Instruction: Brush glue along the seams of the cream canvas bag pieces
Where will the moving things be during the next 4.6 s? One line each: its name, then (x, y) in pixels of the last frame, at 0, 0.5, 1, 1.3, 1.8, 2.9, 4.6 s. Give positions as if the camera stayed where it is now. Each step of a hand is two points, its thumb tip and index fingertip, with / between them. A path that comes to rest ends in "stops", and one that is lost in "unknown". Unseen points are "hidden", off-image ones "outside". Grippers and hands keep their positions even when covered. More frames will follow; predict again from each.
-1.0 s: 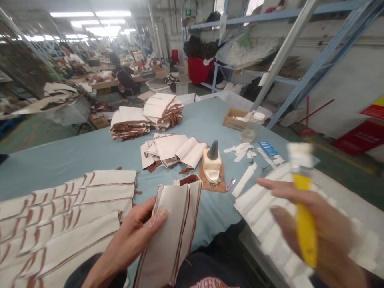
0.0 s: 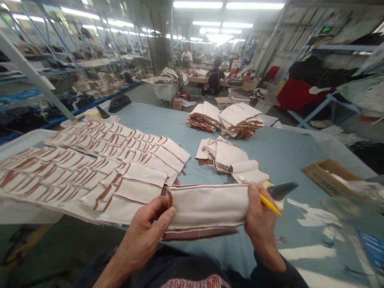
yellow-handled glue brush: (263, 198) (278, 212) (272, 211) (269, 211) (288, 226) hidden hidden
cream canvas bag piece with brown trim: (207, 208) (218, 203) (217, 210) (215, 216) (197, 191) (210, 190) (222, 218)
left hand: (173, 207)/(175, 211) (180, 205)/(178, 199) (190, 210)/(188, 211) (187, 205)/(193, 210) (185, 211)/(194, 218) (197, 206)/(202, 222) (216, 214)/(209, 220)
right hand: (251, 183)/(243, 187) (270, 197)/(260, 199) (265, 199)/(258, 202) (261, 205)/(255, 205) (301, 216)/(271, 223) unknown

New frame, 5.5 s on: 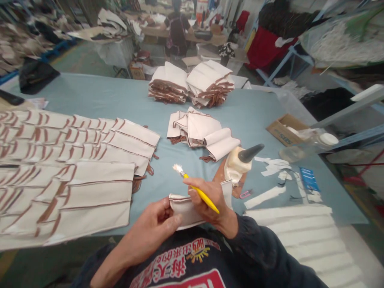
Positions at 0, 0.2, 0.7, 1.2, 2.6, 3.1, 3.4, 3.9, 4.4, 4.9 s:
yellow-handled glue brush: (196, 188) (218, 173) (224, 186) (232, 191) hidden (209, 242) (206, 244) (239, 192) (211, 208) (220, 187)
cream canvas bag piece with brown trim: (193, 210) (190, 208) (193, 212) (193, 216) (177, 182) (171, 183) (172, 182) (175, 180) (173, 180) (184, 189)
left hand: (186, 220)/(189, 214) (187, 205)/(187, 208) (187, 209)/(181, 214) (180, 208)/(177, 214) (172, 205)/(167, 226) (165, 207)/(170, 221) (166, 208)/(171, 219) (170, 204)/(174, 216) (171, 205)/(175, 217) (176, 206)/(179, 222)
right hand: (192, 190)/(183, 184) (221, 173)/(209, 169) (214, 183)/(201, 184) (218, 184)/(205, 188) unknown

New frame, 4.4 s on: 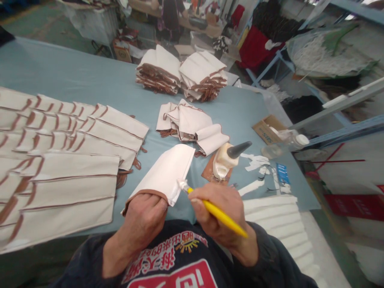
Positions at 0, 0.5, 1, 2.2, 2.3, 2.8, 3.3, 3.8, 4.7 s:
yellow-handled glue brush: (208, 206) (215, 183) (237, 142) (194, 192) (191, 195) (194, 200) (203, 202) (244, 227) (246, 239)
cream canvas bag piece with brown trim: (164, 176) (177, 186) (189, 182) (171, 216) (172, 217) (176, 225) (180, 231) (191, 248) (198, 247)
left hand: (162, 202)/(165, 214) (167, 203)/(171, 219) (154, 197)/(158, 206) (156, 235)/(155, 250) (158, 235)/(158, 251) (157, 237)/(159, 260) (162, 243)/(160, 261) (176, 237)/(179, 230) (186, 237)/(179, 232)
right hand: (194, 202)/(189, 207) (208, 186)/(198, 180) (234, 133)/(216, 137) (170, 205)/(173, 219) (175, 200)/(174, 215) (188, 194)/(180, 211) (190, 200)/(179, 212) (229, 221)/(214, 231) (226, 239)/(211, 235)

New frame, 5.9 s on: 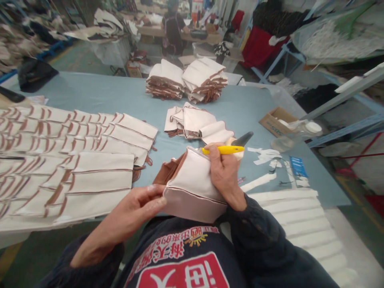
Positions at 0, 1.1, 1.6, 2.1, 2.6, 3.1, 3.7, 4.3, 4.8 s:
yellow-handled glue brush: (220, 150) (220, 195) (213, 201) (222, 164) (224, 165) (207, 174) (187, 184) (208, 168) (204, 150)
cream canvas bag piece with brown trim: (193, 186) (174, 173) (180, 171) (193, 178) (198, 187) (193, 185) (191, 166) (186, 180) (175, 182)
right hand: (210, 147)/(202, 151) (205, 194)/(194, 196) (201, 189)/(191, 194) (223, 153)/(213, 168) (207, 165)/(201, 169) unknown

